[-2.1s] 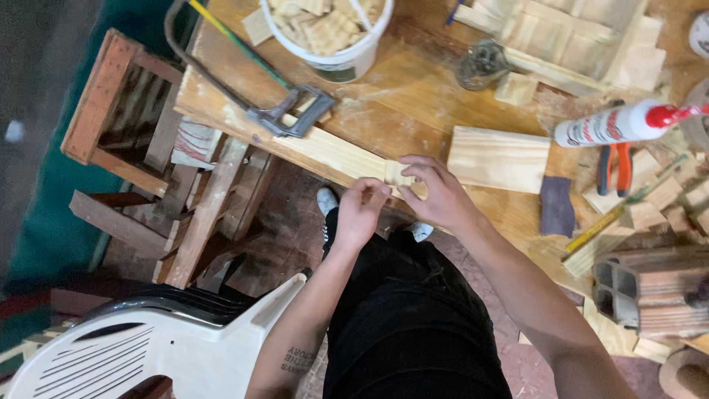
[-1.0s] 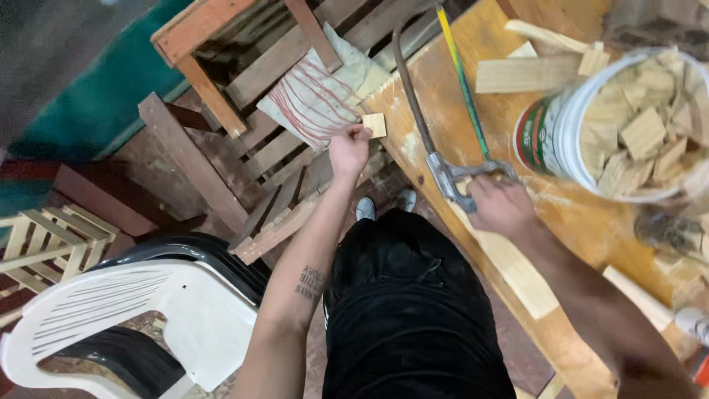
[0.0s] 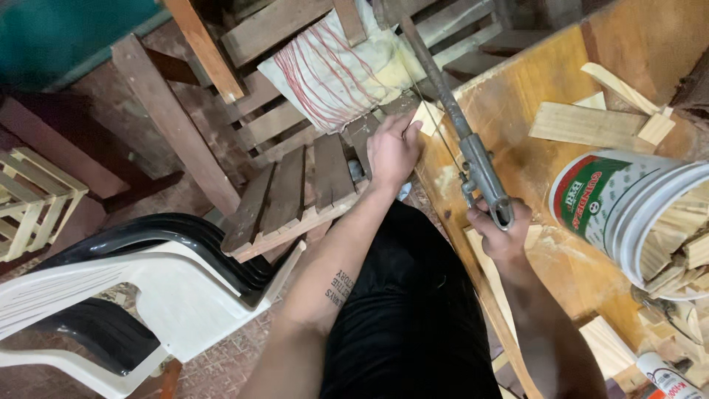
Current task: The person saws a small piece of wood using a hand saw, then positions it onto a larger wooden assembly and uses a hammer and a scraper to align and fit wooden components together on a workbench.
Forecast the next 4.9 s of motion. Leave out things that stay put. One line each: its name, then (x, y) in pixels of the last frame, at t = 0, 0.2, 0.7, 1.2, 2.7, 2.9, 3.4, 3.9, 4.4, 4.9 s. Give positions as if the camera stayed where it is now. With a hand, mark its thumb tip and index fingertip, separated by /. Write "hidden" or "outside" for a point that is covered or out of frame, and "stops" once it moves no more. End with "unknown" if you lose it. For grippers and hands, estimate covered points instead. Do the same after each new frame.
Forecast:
metal hacksaw with yellow-green blade: (454, 113) (459, 113) (466, 123) (469, 122) (467, 129) (469, 130) (472, 131) (470, 132) (464, 130) (451, 104)
left hand: (420, 122)/(418, 112) (426, 123)/(422, 110) (438, 131)/(428, 119) stops
right hand: (469, 207)/(480, 213) (468, 211)/(480, 223) (469, 211)/(477, 225) (472, 217)/(484, 222) (467, 223)/(480, 229) (469, 223)/(482, 227) (471, 226)/(483, 232) (469, 227)/(481, 230) (465, 225)/(478, 231) (454, 200)/(462, 203)

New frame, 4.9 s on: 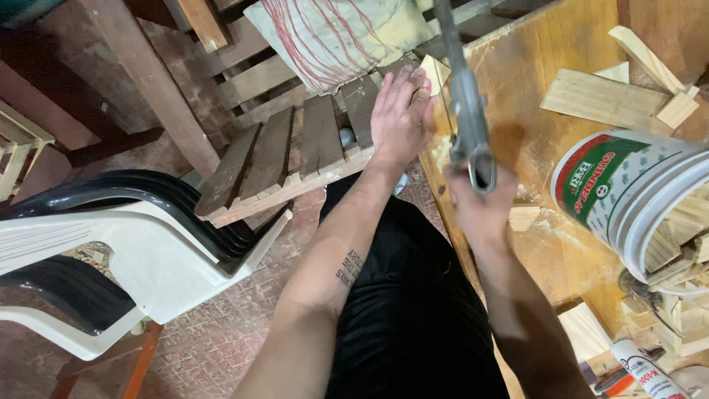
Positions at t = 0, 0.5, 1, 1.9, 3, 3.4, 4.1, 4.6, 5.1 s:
metal hacksaw with yellow-green blade: (456, 61) (460, 29) (457, 37) (463, 44) (454, 48) (434, 14) (459, 32) (461, 38) (459, 45)
left hand: (435, 97)/(430, 88) (437, 96)/(434, 84) (425, 80)/(420, 67) (429, 94)/(420, 82) (439, 95)/(420, 71) (434, 102)/(420, 73) (438, 92)/(420, 69) stops
right hand: (448, 178)/(457, 182) (463, 141)/(473, 144) (455, 146)/(465, 159) (454, 157)/(464, 163) (455, 162)/(465, 164) (434, 111)/(446, 113) (459, 144)/(474, 147) (464, 153)/(477, 158) (462, 162)/(476, 165)

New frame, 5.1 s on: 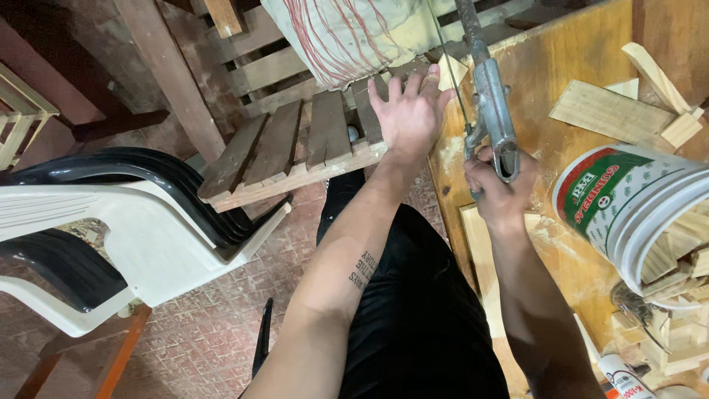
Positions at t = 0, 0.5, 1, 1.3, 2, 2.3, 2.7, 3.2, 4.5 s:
metal hacksaw with yellow-green blade: (477, 47) (479, 51) (475, 53) (473, 58) (475, 60) (470, 52) (474, 61) (464, 50) (446, 54)
small square piece of pale wood: (451, 72) (451, 76) (450, 79) (452, 81) (452, 88) (448, 89) (446, 87) (441, 89) hidden
left hand: (451, 91)/(434, 67) (454, 92)/(432, 69) (432, 100)/(431, 91) (434, 90)/(455, 52) (424, 93)/(429, 94) (420, 92)/(429, 83) (418, 85)/(452, 75) (426, 90)/(430, 79) (420, 74)/(426, 73)
right hand: (470, 162)/(483, 166) (469, 170)/(482, 175) (463, 170)/(473, 175) (461, 170)/(472, 176) (475, 169)/(484, 172) (466, 149)/(474, 157) (468, 161)/(478, 168) (450, 116)/(457, 124) (459, 136)/(474, 133)

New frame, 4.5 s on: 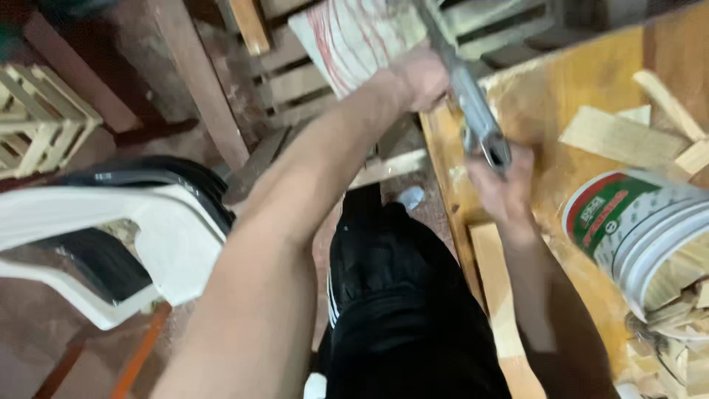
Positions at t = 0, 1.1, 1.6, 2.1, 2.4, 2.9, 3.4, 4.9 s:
metal hacksaw with yellow-green blade: (458, 73) (491, 72) (498, 25) outside (545, 83) (535, 122) (530, 132) (477, 126)
small square piece of pale wood: hidden hidden hidden hidden (423, 48) (444, 131) (456, 125) (448, 104)
left hand: (434, 89)/(441, 88) (368, 108)/(366, 111) (390, 89)/(395, 84) (405, 87)/(403, 74) (420, 48)/(424, 34) (438, 136)/(435, 122) (456, 154)/(457, 133) (447, 124)/(447, 122)
right hand: (468, 151)/(482, 149) (498, 211)/(510, 212) unknown

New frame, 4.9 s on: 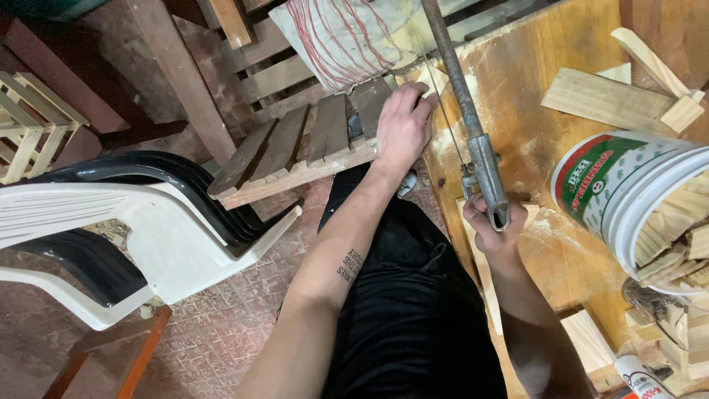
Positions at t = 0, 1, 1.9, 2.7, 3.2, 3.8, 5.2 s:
metal hacksaw with yellow-green blade: (463, 100) (452, 114) (454, 117) (437, 119) (435, 126) (442, 147) (436, 144)
left hand: (433, 102)/(432, 101) (400, 58)/(416, 84) (404, 55)/(415, 74) (415, 47)/(418, 85) (413, 48)/(419, 84) (408, 70)/(415, 81) (399, 90)/(413, 89)
right hand: (467, 207)/(479, 216) (443, 214)/(454, 220) (432, 210)/(440, 218) (392, 227)/(391, 215) (378, 207)/(382, 214) (384, 221)/(389, 232) (386, 223)/(390, 232)

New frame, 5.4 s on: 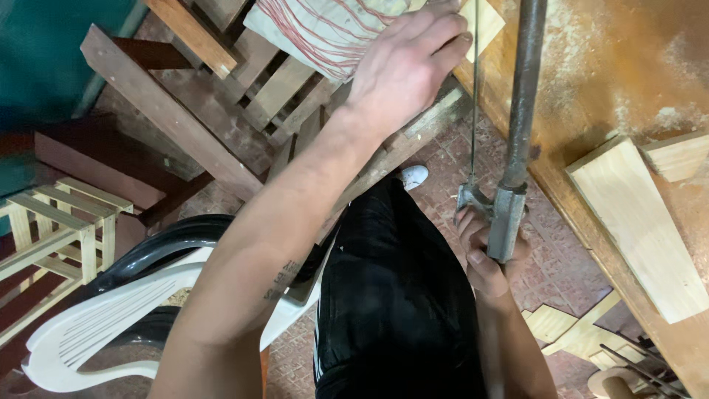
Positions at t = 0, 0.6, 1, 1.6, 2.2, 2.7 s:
metal hacksaw with yellow-green blade: (517, 111) (513, 108) (508, 105) (515, 124) (517, 110) (512, 125)
left hand: (448, 46)/(466, 35) (445, 46)/(451, 53) stops
right hand: (470, 250)/(474, 250) (460, 227)/(465, 230) (453, 233)/(457, 236) (461, 253)/(469, 256) (462, 239)/(467, 242) (456, 253)/(465, 256)

